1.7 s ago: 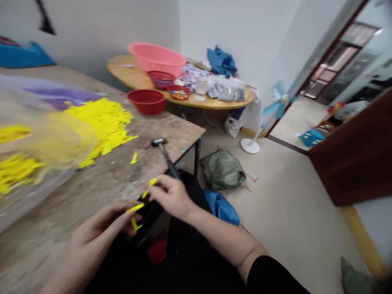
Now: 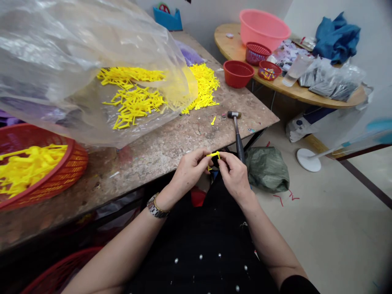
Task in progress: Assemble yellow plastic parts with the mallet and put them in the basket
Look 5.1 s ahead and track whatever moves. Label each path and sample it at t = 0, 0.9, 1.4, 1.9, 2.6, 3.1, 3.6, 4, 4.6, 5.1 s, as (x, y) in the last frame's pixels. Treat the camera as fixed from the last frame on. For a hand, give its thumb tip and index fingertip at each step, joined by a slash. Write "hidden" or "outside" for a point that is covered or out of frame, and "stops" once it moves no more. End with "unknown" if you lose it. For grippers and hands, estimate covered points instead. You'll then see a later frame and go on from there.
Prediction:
small mallet with black handle: (238, 135) (238, 135) (238, 135) (238, 135) (238, 135) (238, 135) (238, 135) (238, 138) (246, 133) (225, 152)
long yellow plastic part: (211, 156) (215, 158) (214, 156) (215, 159) (217, 154) (216, 149) (202, 137) (203, 138) (204, 139) (203, 142)
short yellow plastic peg: (218, 155) (220, 156) (220, 155) (219, 157) (225, 153) (224, 150) (205, 142) stops
left hand: (211, 158)/(213, 161) (213, 159)/(216, 163) (215, 158)/(215, 162) (215, 160)/(215, 166) (215, 156)/(216, 157) (216, 156)/(215, 161) (197, 141)/(198, 146) stops
right hand: (221, 160)/(214, 155) (223, 163)/(215, 159) (223, 161)/(216, 156) (222, 164)/(215, 158) (227, 157)/(221, 152) (224, 154)/(220, 151) (248, 146)/(247, 146) (240, 146)/(238, 151) (246, 158)/(244, 152) (241, 176)/(237, 162)

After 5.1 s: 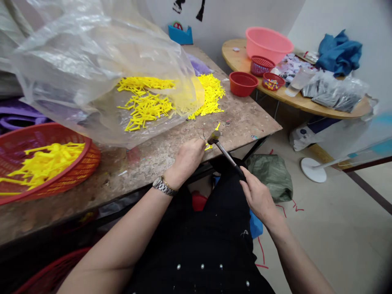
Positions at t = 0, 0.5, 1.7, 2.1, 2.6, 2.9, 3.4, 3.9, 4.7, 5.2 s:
small mallet with black handle: (228, 157) (230, 155) (233, 151) (237, 148) (252, 146) (253, 145) (247, 140) (243, 129) stops
long yellow plastic part: (208, 146) (208, 145) (210, 144) (210, 145) (206, 142) (207, 139) (214, 143) (225, 152) (140, 125) (108, 132)
short yellow plastic peg: (209, 148) (210, 148) (211, 148) (211, 147) (208, 147) (211, 146) (220, 151) (230, 158) (152, 136) hidden
left hand: (202, 146)/(204, 151) (202, 146)/(204, 151) (203, 147)/(204, 152) (203, 147)/(204, 152) (201, 144)/(202, 149) (202, 144)/(201, 150) (209, 149)/(210, 155) (218, 157)/(222, 162) (130, 139)/(132, 138) unknown
right hand: (243, 182)/(240, 167) (247, 180)/(245, 162) (246, 181)/(244, 165) (246, 181)/(245, 164) (254, 167)/(253, 157) (253, 152)/(252, 145) (252, 148)/(250, 143) (230, 158)/(229, 160) (229, 143)/(224, 143) (219, 130)/(218, 129)

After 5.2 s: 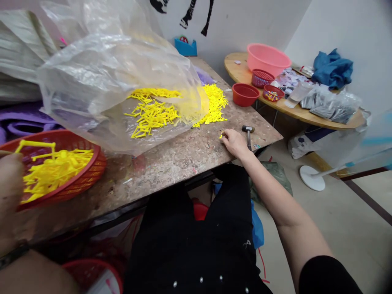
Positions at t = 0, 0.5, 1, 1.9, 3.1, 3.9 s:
long yellow plastic part: (121, 142) (80, 152) hidden hidden hidden hidden
short yellow plastic peg: (221, 136) (222, 132) (221, 134) (215, 157) (220, 151) (219, 155)
right hand: (223, 138)/(221, 137) (225, 136)/(223, 137) (227, 136)/(225, 138) (219, 154)/(218, 154) (220, 156)/(219, 158) (219, 160)/(218, 162)

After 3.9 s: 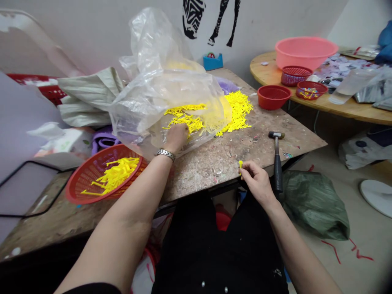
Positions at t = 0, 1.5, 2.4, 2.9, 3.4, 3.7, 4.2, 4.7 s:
short yellow plastic peg: (241, 166) (235, 172) (239, 181) (243, 181) (247, 178) stops
long yellow plastic part: hidden (231, 163) (233, 178) (231, 176) (236, 181) (237, 181) stops
left hand: (186, 131)/(188, 132) (230, 155)/(227, 166) (232, 173)/(236, 172) (232, 173)/(231, 176) (240, 179)/(240, 179) (239, 180)/(239, 182) stops
right hand: (241, 170)/(240, 172) (236, 176)/(233, 178) (237, 184)/(237, 186) (240, 183)/(242, 186) (247, 184)/(243, 180) (248, 184)/(244, 179) stops

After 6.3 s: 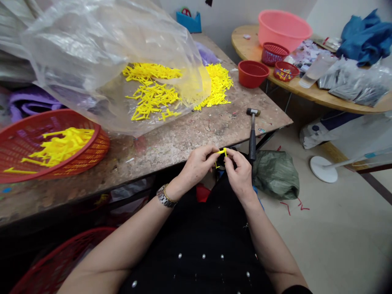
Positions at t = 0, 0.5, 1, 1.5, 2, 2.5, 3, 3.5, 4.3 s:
small mallet with black handle: (252, 133) (252, 133) (252, 133) (252, 133) (252, 133) (252, 133) (252, 133) (254, 133) (238, 137)
short yellow plastic peg: (225, 152) (225, 152) (226, 153) (225, 155) (226, 154) (227, 150) (213, 132) (216, 132) (216, 133)
long yellow plastic part: (219, 154) (220, 153) (220, 154) (220, 155) (222, 154) (220, 146) (211, 126) (216, 128) (216, 128)
left hand: (220, 154)/(221, 159) (220, 154)/(221, 158) (219, 154)/(221, 158) (217, 156)/(219, 160) (219, 154)/(222, 156) (218, 151)/(218, 159) (207, 130)/(206, 135) (211, 130)/(209, 134) (211, 130)/(209, 134)
right hand: (227, 157)/(221, 151) (228, 158)/(222, 151) (229, 159)/(222, 151) (228, 161)/(220, 155) (229, 159)/(223, 153) (227, 156)/(226, 148) (258, 143)/(259, 144) (249, 142)/(251, 142) (250, 168)/(251, 149)

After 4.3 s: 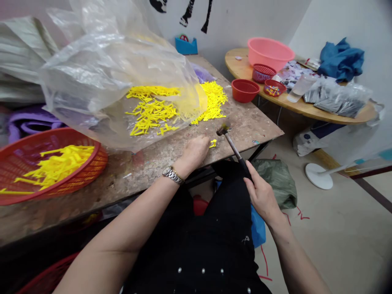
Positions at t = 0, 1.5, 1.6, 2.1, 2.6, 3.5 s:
small mallet with black handle: (234, 149) (229, 153) (239, 147) (248, 144) (241, 141) (240, 141)
short yellow plastic peg: (213, 145) (214, 145) (213, 145) (216, 148) (207, 153) hidden
long yellow plastic part: (213, 141) (213, 143) (213, 141) (212, 141) (203, 144) hidden
left hand: (208, 143)/(206, 146) (208, 144)/(208, 146) (208, 144)/(207, 147) (209, 145)/(209, 152) (199, 149)/(200, 157) (110, 134)/(116, 132)
right hand: (246, 180)/(246, 160) (243, 182)/(242, 163) (247, 177)/(248, 159) (249, 152)/(250, 143) (243, 149)/(242, 143) (248, 157)/(243, 153)

